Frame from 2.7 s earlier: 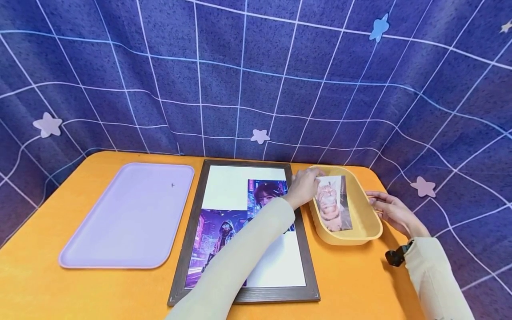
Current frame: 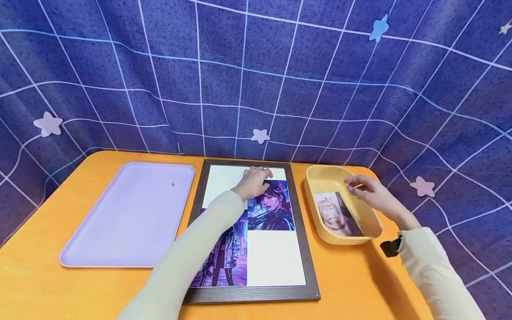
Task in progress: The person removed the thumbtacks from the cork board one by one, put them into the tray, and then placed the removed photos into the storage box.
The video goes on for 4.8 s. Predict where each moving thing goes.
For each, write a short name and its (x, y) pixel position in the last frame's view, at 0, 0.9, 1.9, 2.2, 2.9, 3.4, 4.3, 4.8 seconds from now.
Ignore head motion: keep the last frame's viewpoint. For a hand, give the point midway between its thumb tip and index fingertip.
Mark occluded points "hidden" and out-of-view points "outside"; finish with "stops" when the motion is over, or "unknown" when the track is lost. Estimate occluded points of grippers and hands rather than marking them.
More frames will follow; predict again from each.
right hand: (341, 186) (297, 199) (276, 214) stops

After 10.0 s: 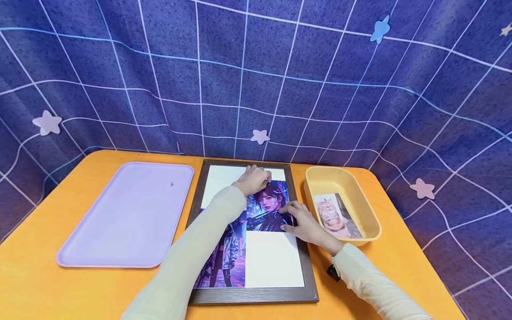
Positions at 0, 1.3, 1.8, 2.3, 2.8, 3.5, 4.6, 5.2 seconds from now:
small metal thumbtack: hidden hidden hidden (264, 184) (257, 183) (240, 185) (189, 181) (168, 185)
left hand: (263, 182) (264, 187) (264, 186) (260, 186) (253, 186) (236, 186) (184, 181) (162, 187)

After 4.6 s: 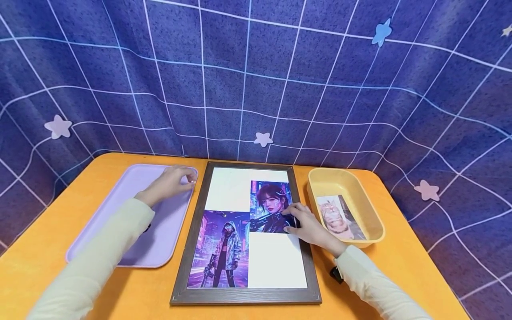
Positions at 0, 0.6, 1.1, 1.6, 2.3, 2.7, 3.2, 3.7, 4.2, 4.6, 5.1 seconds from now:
small metal thumbtack: (194, 182) (173, 187) (170, 189) (171, 190) hidden hidden (169, 191) stops
left hand: (189, 183) (167, 189) (166, 191) (166, 191) (189, 183) (211, 185) (231, 189) (245, 188) (251, 186) stops

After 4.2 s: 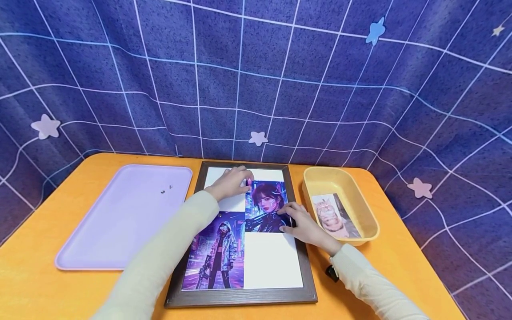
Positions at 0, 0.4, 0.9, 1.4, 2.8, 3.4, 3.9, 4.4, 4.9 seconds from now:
right hand: (273, 221) (273, 221) (273, 221) (273, 218) (309, 191) (340, 187) (361, 191) (361, 199) (359, 203)

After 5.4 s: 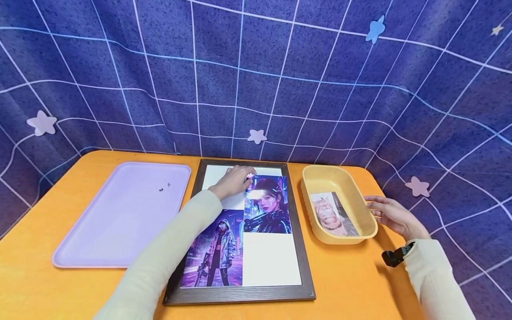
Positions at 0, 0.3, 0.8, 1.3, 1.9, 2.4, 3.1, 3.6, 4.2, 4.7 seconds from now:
neon close-up portrait photo of a woman: (266, 204) (267, 203) (268, 200) (269, 196) (270, 189) (272, 180) (283, 174) (303, 175) (323, 179) (330, 185)
left hand: (249, 178) (249, 175) (252, 171) (254, 166) (257, 157) (257, 149) (267, 141) (283, 142) (300, 147) (307, 154)

